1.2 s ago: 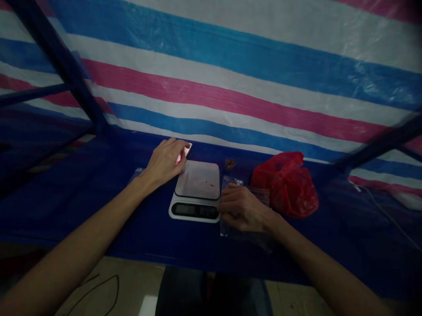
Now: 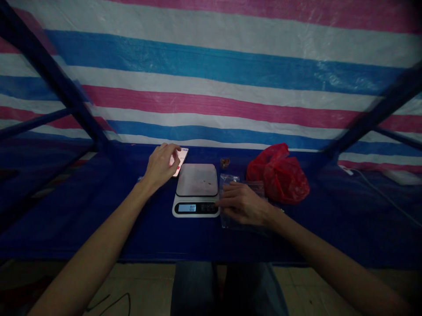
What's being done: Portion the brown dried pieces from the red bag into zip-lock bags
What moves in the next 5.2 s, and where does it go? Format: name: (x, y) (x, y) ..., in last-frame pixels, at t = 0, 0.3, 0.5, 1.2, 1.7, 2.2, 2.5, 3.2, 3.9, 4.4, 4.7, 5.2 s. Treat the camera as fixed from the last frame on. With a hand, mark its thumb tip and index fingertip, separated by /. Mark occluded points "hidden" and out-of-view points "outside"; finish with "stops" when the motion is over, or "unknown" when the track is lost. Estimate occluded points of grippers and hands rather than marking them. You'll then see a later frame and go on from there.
small clear plastic cup: (225, 164) (225, 164) (228, 160) (200, 177) (200, 177) (200, 177) (200, 177) (200, 177) (208, 167) (235, 166) (234, 169) (253, 153)
portion of brown dried pieces: (225, 162) (225, 162) (227, 158) (200, 170) (200, 170) (200, 170) (200, 170) (200, 170) (208, 162) (229, 166) (228, 169) (211, 159)
left hand: (176, 156)/(180, 152) (180, 157)/(185, 154) (182, 159)/(188, 155) (183, 161)/(189, 151) (181, 159)/(185, 156) (182, 162)/(186, 157) (183, 162)/(187, 157) (183, 161)/(187, 157) (194, 162)/(197, 159) (225, 171)/(227, 168) (225, 174)/(226, 167) (228, 158)/(223, 152)
right hand: (225, 205)/(221, 209) (224, 167)/(223, 146) (222, 166)/(223, 145) (207, 174)/(207, 148) (217, 211)/(211, 211) (219, 208)/(214, 210) (218, 209)/(213, 210) (219, 193)/(215, 193) (208, 172)/(208, 161) (236, 175)/(235, 162) (232, 176)/(235, 163) (256, 154)/(250, 148)

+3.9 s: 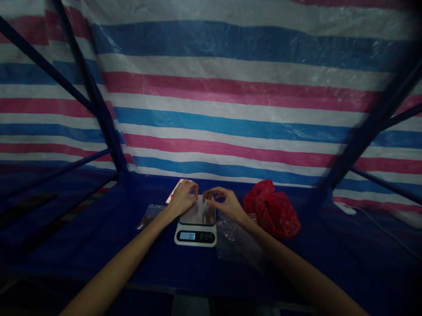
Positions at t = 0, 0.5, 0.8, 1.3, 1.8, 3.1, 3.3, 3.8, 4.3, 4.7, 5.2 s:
small clear plastic cup: (208, 198) (229, 198) (228, 201) (244, 188) (231, 195) hidden hidden hidden (231, 200) stops
portion of brown dried pieces: (207, 194) (225, 198) (224, 201) (210, 191) (219, 217) (231, 215) (232, 225) (227, 223) (154, 220) (158, 217) (158, 217)
clear zip-lock bag: hidden hidden hidden hidden (222, 216) (231, 211) (231, 218) (228, 219) (158, 211) stops
left hand: (196, 193)/(199, 190) (221, 203)/(223, 200) (222, 205)/(223, 199) (222, 191)/(219, 186) (228, 200)/(225, 200) (228, 197)/(228, 201) (232, 201)/(231, 207) (229, 200)/(227, 207) (169, 190)/(165, 194) (160, 196)/(161, 189) (163, 172)/(165, 167)
right hand: (207, 202)/(207, 193) (229, 206)/(229, 194) (226, 207)/(228, 196) (244, 188)/(241, 183) (231, 195)/(231, 195) (238, 198)/(238, 205) (234, 201)/(234, 209) (230, 201)/(234, 207) (282, 200)/(272, 198) (267, 207)/(260, 208) (267, 196)/(263, 198)

